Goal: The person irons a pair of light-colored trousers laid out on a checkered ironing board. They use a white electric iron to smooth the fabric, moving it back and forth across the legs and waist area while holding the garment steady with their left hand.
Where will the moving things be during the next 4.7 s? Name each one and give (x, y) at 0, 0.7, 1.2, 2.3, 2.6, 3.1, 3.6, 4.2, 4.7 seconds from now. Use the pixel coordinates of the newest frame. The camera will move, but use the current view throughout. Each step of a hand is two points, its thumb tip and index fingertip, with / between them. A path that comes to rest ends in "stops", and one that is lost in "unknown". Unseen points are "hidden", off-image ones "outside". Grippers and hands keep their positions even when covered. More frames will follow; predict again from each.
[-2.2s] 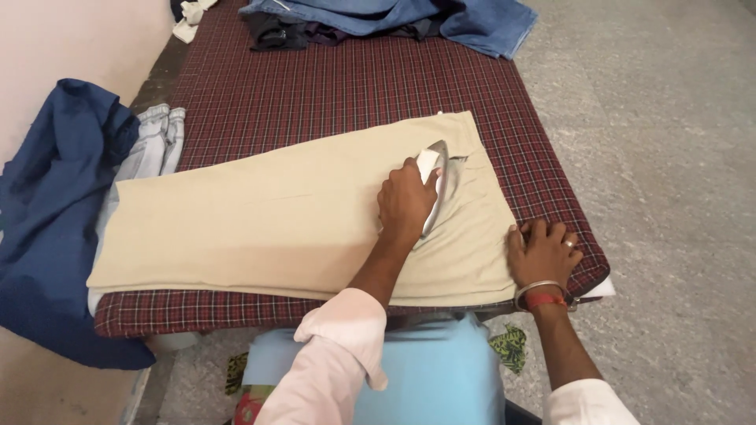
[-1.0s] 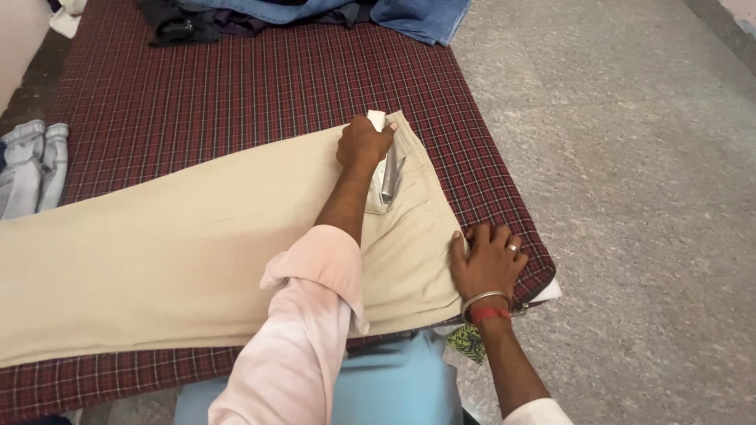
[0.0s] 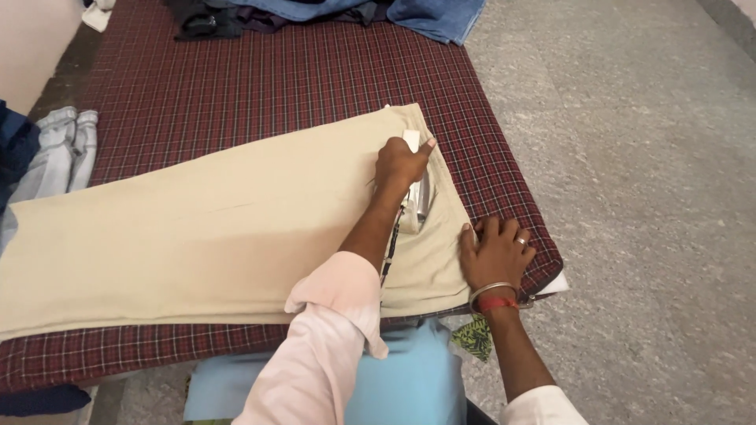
white electric iron: (412, 182) (402, 188) (338, 219) (343, 161) (307, 198) (303, 198) (303, 161) (273, 216) (264, 193)
left hand: (435, 141)/(410, 159) (424, 153)/(398, 160) (357, 188)/(329, 196) (354, 135)/(337, 131) (317, 172)/(299, 172) (315, 170)/(297, 171) (312, 132)/(295, 133) (278, 189)/(264, 189) (267, 163)/(255, 166)
right hand: (464, 228)/(481, 232) (463, 227)/(480, 231) (462, 229)/(479, 232) (461, 228)/(478, 230) (459, 228)/(476, 230) (396, 246)/(408, 218) (391, 245)/(400, 217) stops

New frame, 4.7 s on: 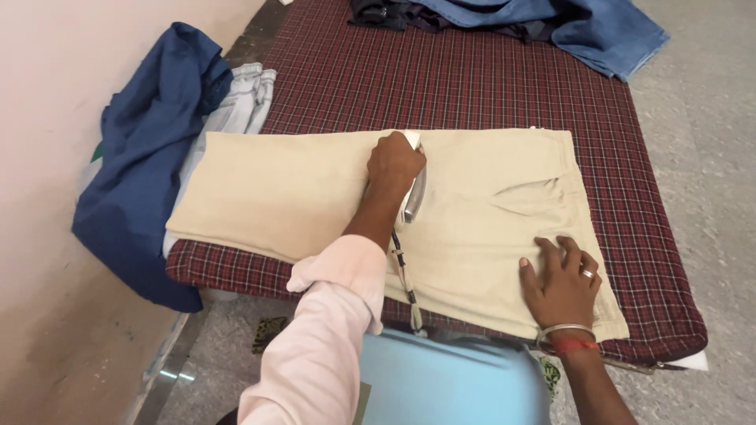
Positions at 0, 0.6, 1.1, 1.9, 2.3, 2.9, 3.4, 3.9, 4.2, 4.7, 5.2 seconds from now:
white electric iron: (408, 178) (408, 163) (374, 209) (374, 163) (353, 182) (323, 214) (328, 166) (307, 202) (287, 230) (283, 178) (280, 188)
left hand: (421, 151)/(405, 152) (422, 135)/(405, 134) (388, 183)/(369, 183) (384, 137)/(370, 137) (366, 155)/(348, 155) (335, 187)/(319, 189) (337, 137)/(321, 140) (315, 173)/(300, 175) (293, 201)/(278, 202) (289, 149)/(273, 150) (287, 158)/(271, 161)
right hand: (522, 265)/(536, 241) (521, 260)/(537, 239) (520, 268)/(535, 243) (515, 260)/(530, 239) (514, 262)/(529, 241) (402, 254)/(410, 224) (387, 233)/(398, 209) stops

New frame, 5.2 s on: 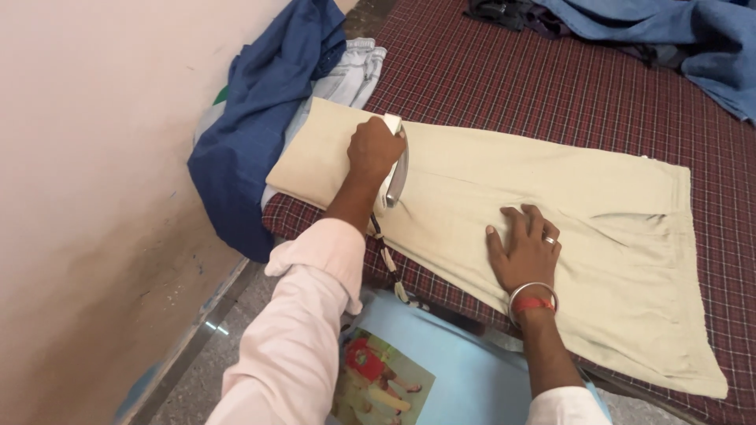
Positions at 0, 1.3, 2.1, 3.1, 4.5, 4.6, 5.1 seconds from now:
white electric iron: (389, 163) (344, 157) (307, 201) (302, 144) (323, 139) (321, 150) (297, 202)
left hand: (404, 134)/(385, 135) (357, 132)/(338, 130) (312, 175)/(295, 173) (307, 118)/(290, 113) (331, 115)/(316, 109) (327, 126)/(309, 115) (305, 180)/(285, 177)

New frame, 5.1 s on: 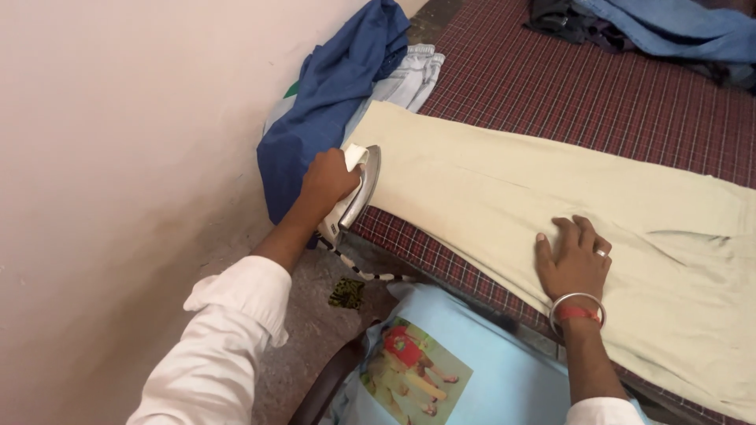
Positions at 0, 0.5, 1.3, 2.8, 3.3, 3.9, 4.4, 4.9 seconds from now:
white electric iron: (351, 189) (359, 177) (388, 206) (432, 196) (446, 170) (452, 234) (486, 194) (490, 206)
left hand: (361, 169)/(342, 165) (370, 155)/(350, 149) (401, 186)/(380, 184) (448, 175)/(430, 170) (463, 149)/(445, 144) (473, 212)/(453, 208) (504, 175)/(488, 170) (512, 186)/(492, 182)
right hand: (540, 240)/(555, 223) (538, 237)/(553, 219) (543, 241)/(558, 223) (542, 238)/(559, 221) (535, 240)/(552, 217) (553, 269)/(569, 235) (640, 274)/(663, 250) (644, 289)/(667, 261)

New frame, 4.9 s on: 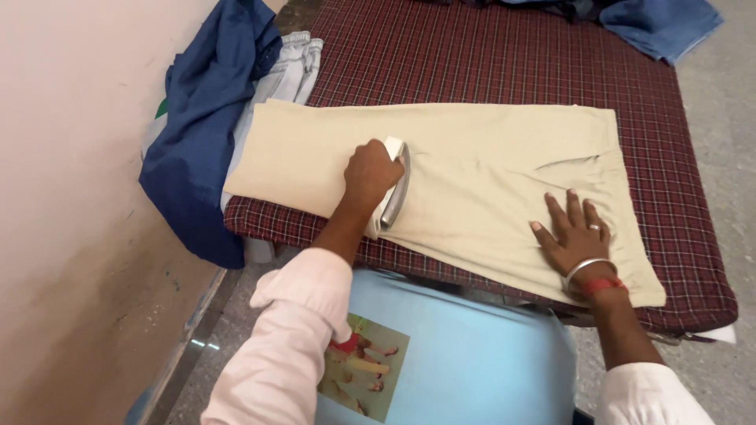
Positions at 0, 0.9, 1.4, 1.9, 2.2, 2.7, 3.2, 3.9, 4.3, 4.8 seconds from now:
white electric iron: (387, 185) (432, 192) (442, 239) (458, 207) (464, 230) (487, 232) (501, 228) (537, 230) (552, 258) (582, 256)
left hand: (401, 162)/(384, 161) (446, 170)/(430, 169) (461, 219)/(442, 218) (476, 185)/(457, 185) (487, 209)/(464, 206) (512, 210)/(488, 209) (527, 208)/(502, 205) (565, 210)/(538, 208) (584, 245)/(556, 237) (618, 248)/(590, 235)
right hand: (535, 225)/(549, 194) (575, 241)/(591, 212) (579, 246)/(598, 215) (574, 244)/(594, 212) (577, 244)/(597, 212) (595, 242)/(610, 213) (619, 244)/(631, 218) (608, 263)/(629, 222) (614, 260)/(632, 225) (650, 246)/(638, 227)

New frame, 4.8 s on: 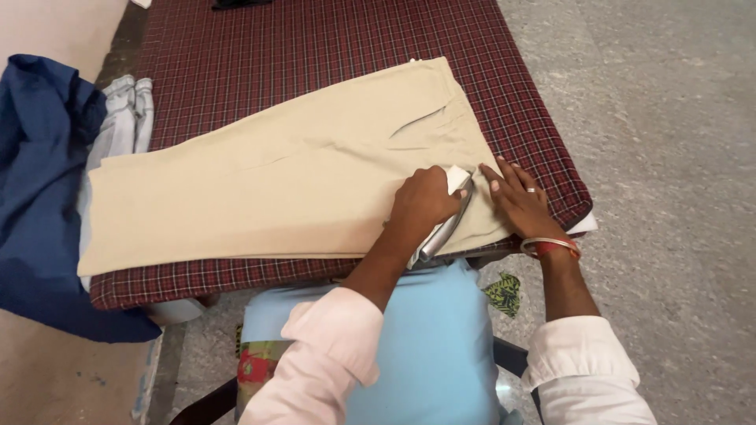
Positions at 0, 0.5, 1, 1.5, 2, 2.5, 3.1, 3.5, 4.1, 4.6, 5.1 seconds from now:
white electric iron: (441, 214) (458, 241) (457, 237) (400, 233) (398, 230) (486, 230) (522, 206) (454, 217) (452, 205) (448, 204) (413, 226)
left hand: (464, 196)/(442, 192) (487, 239)/(466, 228) (488, 229)/(464, 222) (423, 194)/(415, 208) (409, 180)/(428, 203) (331, 192)/(314, 175) (277, 233)/(264, 207) (216, 236)/(200, 208) (217, 238)/(202, 208) (161, 250)/(144, 223) (157, 251)/(141, 225)
right hand: (491, 185)/(483, 168) (502, 179)/(491, 167) (509, 175)/(493, 165) (487, 164)/(493, 155) (419, 197)/(415, 191) (502, 198)/(514, 204) (534, 163)/(547, 175) (455, 169)/(472, 176) (444, 164)/(460, 167) (432, 159)/(448, 162) (389, 186)/(407, 196)

